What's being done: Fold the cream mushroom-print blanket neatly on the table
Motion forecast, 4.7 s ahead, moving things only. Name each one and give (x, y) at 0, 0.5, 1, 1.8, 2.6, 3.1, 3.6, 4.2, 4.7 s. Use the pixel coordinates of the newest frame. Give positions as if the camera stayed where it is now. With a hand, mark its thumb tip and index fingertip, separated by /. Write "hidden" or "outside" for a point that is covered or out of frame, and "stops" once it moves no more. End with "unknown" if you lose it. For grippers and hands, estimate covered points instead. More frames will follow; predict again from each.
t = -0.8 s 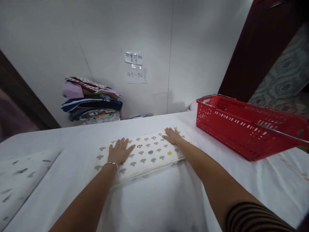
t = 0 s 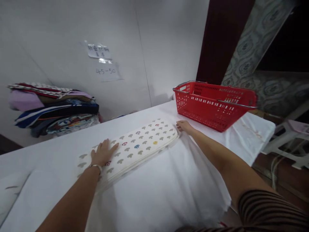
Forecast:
left hand: (116, 144)/(108, 140) (158, 148)/(156, 143) (169, 142)/(168, 141) (171, 134)/(173, 139) (175, 136)/(175, 139) (169, 138)/(170, 139) (166, 145)/(166, 140) (147, 159)/(149, 151) (139, 161)/(141, 160)
right hand: (176, 121)/(175, 124) (178, 132)/(178, 133) (177, 132)/(176, 134) (177, 131)/(176, 133) (178, 131)/(177, 132) (176, 131)/(176, 131) (178, 131)/(177, 132) (175, 139)/(171, 134) (167, 143)/(165, 144)

